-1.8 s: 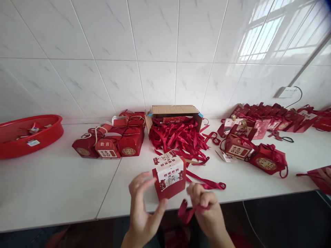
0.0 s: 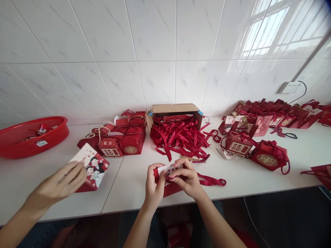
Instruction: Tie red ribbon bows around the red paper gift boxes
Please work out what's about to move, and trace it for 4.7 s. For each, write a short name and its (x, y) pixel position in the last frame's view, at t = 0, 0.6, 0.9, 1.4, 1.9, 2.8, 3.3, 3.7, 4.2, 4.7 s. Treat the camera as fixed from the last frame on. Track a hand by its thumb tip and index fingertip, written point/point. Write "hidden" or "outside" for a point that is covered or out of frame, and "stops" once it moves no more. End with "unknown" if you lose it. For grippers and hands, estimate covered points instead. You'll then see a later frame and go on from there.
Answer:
red gift box with white printed top: (172, 179) (170, 180) (170, 179) (169, 182) (170, 187) (170, 201) (171, 201) (171, 199) (170, 197) (171, 196)
red handle strap: (172, 176) (169, 174) (169, 174) (166, 176) (154, 184) (156, 217) (154, 209) (158, 216) (160, 224) (161, 211)
left hand: (163, 171)/(161, 168) (162, 171)/(161, 169) (162, 172)/(162, 169) (168, 179)/(160, 172) (145, 187)/(144, 196) (164, 208)/(171, 203) (163, 196)/(167, 197) (165, 206)/(171, 209) (165, 214)/(173, 213) (167, 205)/(163, 203)
right hand: (171, 179)/(169, 178) (172, 172)/(170, 171) (172, 171)/(169, 171) (170, 171)/(177, 169) (175, 176)/(182, 176) (171, 215)/(179, 209) (172, 214)/(180, 208) (173, 210)/(181, 207) (175, 209)/(181, 207) (175, 204)/(184, 205)

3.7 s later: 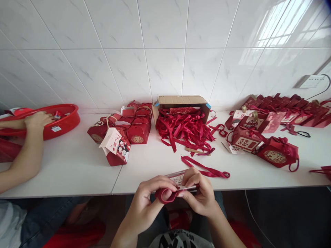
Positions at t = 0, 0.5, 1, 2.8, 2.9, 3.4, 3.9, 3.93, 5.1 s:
red gift box with white printed top: (178, 182) (177, 180) (177, 180) (221, 114) stops
red handle strap: (166, 196) (168, 202) (168, 192) (226, 99) stops
gift box with cartoon wedding couple: (116, 147) (116, 147) (116, 147) (113, 145) (114, 147) (176, 179) stops
left hand: (171, 189)/(176, 192) (170, 196)/(179, 195) (172, 189)/(169, 187) (123, 150)/(105, 147) (120, 150)/(111, 149) (171, 183)/(171, 173) (166, 170)/(164, 170) (166, 170)/(165, 171) (168, 170)/(168, 174)
right hand: (179, 193)/(187, 191) (180, 193)/(187, 191) (181, 189)/(189, 189) (200, 172)/(198, 164) (199, 173)/(199, 163) (191, 182)/(199, 162) (192, 167)/(191, 157) (194, 163)/(192, 154) (179, 154)/(174, 149)

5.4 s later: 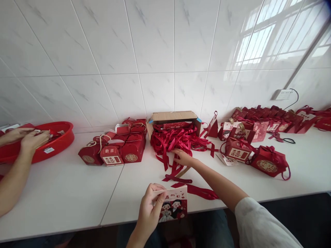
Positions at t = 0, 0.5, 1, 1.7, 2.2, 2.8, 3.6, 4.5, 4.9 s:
gift box with cartoon wedding couple: (171, 204) (171, 203) (171, 204) (171, 203) (171, 205) (172, 204) (178, 188) stops
gold handle strap: hidden hidden hidden hidden hidden hidden (186, 212) outside outside
pile of red ribbons: (177, 141) (178, 141) (179, 141) (181, 147) (182, 151) stops
left hand: (164, 191)/(166, 195) (164, 190)/(165, 195) (163, 191)/(166, 196) (163, 191)/(166, 195) (163, 192)/(166, 197) (164, 193)/(166, 198) (172, 184)/(168, 177) (180, 237)/(186, 247) (178, 225)/(177, 214)
right hand: (176, 159)/(171, 151) (204, 132)/(210, 123) (177, 144)/(176, 136) unknown

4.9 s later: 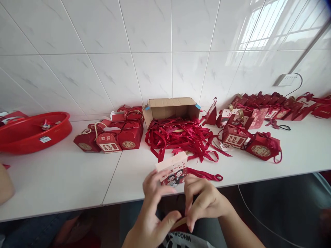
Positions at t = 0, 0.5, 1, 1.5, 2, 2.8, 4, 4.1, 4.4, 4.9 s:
gift box with cartoon wedding couple: (173, 171) (174, 173) (172, 174) (173, 179) (176, 184) (173, 192) (172, 192) (172, 192) (172, 195) (172, 201)
gold handle strap: (179, 223) (176, 181) (172, 178) (169, 181) (163, 184) (161, 212) (163, 214) (162, 214) (161, 209) (161, 206)
left hand: (173, 204)/(172, 195) (169, 170)/(165, 161) (169, 171)/(170, 173) (169, 175)/(172, 176) (154, 189)/(153, 193) (163, 201)/(170, 194) (166, 207)/(170, 201) (166, 208)/(170, 204) (166, 201)/(170, 201) (166, 200)/(171, 199)
right hand: (190, 226)/(190, 230) (178, 181)/(179, 180) (173, 175)/(174, 174) (174, 175)/(181, 163) (177, 175)/(185, 176) (172, 206)/(182, 197) (170, 207)/(182, 198) (170, 208)/(181, 198) (170, 205)/(172, 191) (169, 203)/(168, 194)

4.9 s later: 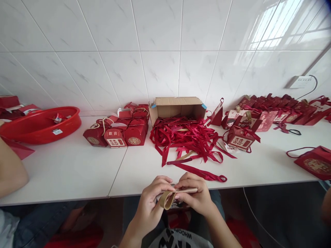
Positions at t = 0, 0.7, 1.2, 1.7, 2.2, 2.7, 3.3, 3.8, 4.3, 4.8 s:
gift box with cartoon wedding couple: (177, 196) (177, 197) (178, 195) (178, 195) (182, 196) (185, 195) (236, 115) (232, 118) stops
gold handle strap: (167, 200) (166, 197) (171, 194) (172, 188) (178, 188) (191, 176) (238, 108) stops
red floral gift box: hidden hidden hidden hidden hidden hidden hidden (90, 157) (90, 157) (110, 150)
left hand: (171, 195)/(176, 194) (170, 193)/(173, 184) (175, 195)/(180, 185) (171, 192)/(178, 180) (179, 187)/(188, 183) (155, 168)/(155, 161) (155, 172)/(156, 170) (153, 170)/(154, 167) (116, 158)/(112, 156) (112, 159)/(92, 160)
right hand: (174, 198)/(173, 189) (174, 195)/(175, 191) (178, 191)/(179, 189) (180, 189)/(180, 186) (178, 194)/(177, 190) (191, 181)/(192, 181) (231, 112)/(238, 110) (207, 166)/(206, 166) (210, 166)/(209, 165) (216, 168)/(216, 166)

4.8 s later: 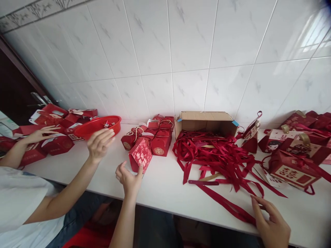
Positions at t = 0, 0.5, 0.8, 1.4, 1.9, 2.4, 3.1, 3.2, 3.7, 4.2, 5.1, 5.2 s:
red floral gift box: (141, 156) (148, 160) (156, 168) (161, 173) (160, 171) (159, 171) (161, 171) (161, 171) (161, 171) (161, 171) (180, 187) (180, 188)
red handle strap: hidden hidden hidden hidden hidden (205, 134) (212, 159) (212, 160) (211, 169) (211, 169) (183, 210) (181, 217)
left hand: (141, 164)/(126, 162) (143, 155)/(141, 151) (151, 163)/(150, 162) (157, 174)/(157, 172) (156, 172)/(157, 170) (157, 171)/(157, 169) (158, 170)/(157, 168) (158, 170)/(158, 168) (158, 170)/(158, 168) (158, 170)/(158, 168) (177, 179)/(176, 180) (177, 179)/(177, 180)
right hand: (254, 201)/(253, 199) (256, 201)/(255, 200) (255, 199)/(254, 198) (214, 139)/(212, 138) (205, 133)/(207, 131) (210, 130)/(211, 129) (221, 162)/(219, 161) (220, 164)/(218, 163) (220, 173)/(218, 171) (217, 171)/(210, 168) (209, 203)/(201, 204) (206, 204)/(199, 206)

